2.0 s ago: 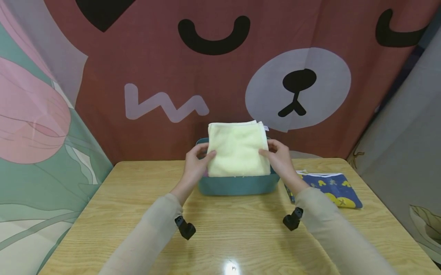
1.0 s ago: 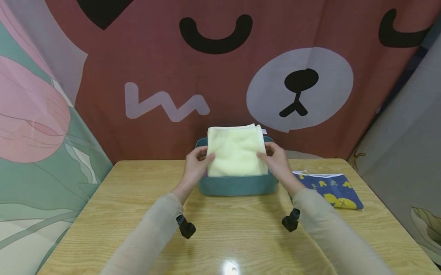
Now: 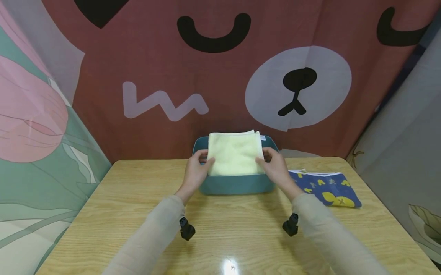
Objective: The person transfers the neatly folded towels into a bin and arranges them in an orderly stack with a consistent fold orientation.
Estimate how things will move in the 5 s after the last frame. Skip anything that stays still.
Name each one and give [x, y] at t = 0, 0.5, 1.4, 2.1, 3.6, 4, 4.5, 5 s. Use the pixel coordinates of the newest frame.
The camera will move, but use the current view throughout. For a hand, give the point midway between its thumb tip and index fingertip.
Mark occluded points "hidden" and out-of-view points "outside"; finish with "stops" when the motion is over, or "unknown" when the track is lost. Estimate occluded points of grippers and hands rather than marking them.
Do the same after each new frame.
pale yellow folded towel: [236, 155] [235, 156] [234, 165] stops
left hand: [214, 154] [214, 155] [215, 155] [224, 156] [252, 166] [261, 173] [274, 185] [281, 191]
right hand: [260, 155] [261, 155] [260, 154] [265, 153] [308, 170] [318, 174] [331, 184] [341, 188]

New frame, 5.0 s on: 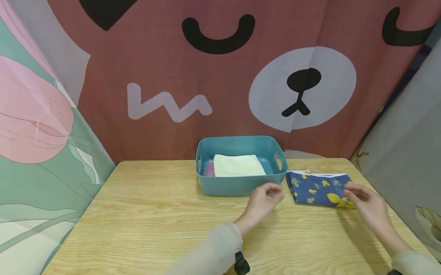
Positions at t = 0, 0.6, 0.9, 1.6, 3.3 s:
left hand: [286, 192] [295, 193] [300, 193] [298, 191] [300, 190]
right hand: [346, 190] [359, 193] [363, 190] [364, 189] [359, 193]

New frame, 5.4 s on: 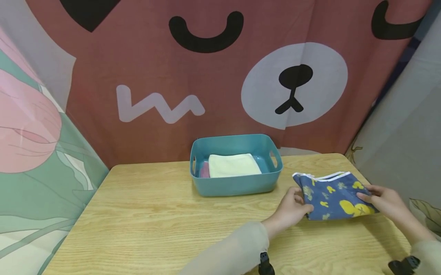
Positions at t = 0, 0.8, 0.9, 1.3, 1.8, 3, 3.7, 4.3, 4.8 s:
blue towel with yellow pattern: [335, 197] [330, 202] [329, 202] [320, 203] [309, 205] [278, 208] [261, 206] [250, 199] [248, 191]
left hand: [311, 200] [305, 208] [303, 208] [293, 208] [280, 209] [245, 211] [226, 209] [216, 204] [214, 199]

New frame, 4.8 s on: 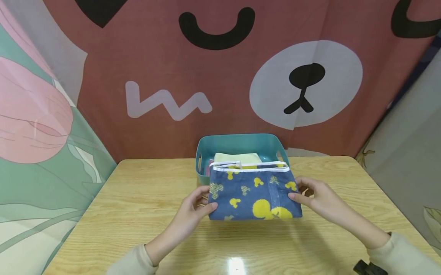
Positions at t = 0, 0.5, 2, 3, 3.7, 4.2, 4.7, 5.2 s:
blue towel with yellow pattern: [253, 192] [251, 183] [245, 156] [243, 147] [243, 151] [243, 156] stops
left hand: [218, 197] [216, 188] [214, 160] [214, 149] [217, 150] [219, 154] [218, 156] [215, 156]
right hand: [289, 193] [289, 185] [280, 157] [275, 147] [273, 149] [271, 154] stops

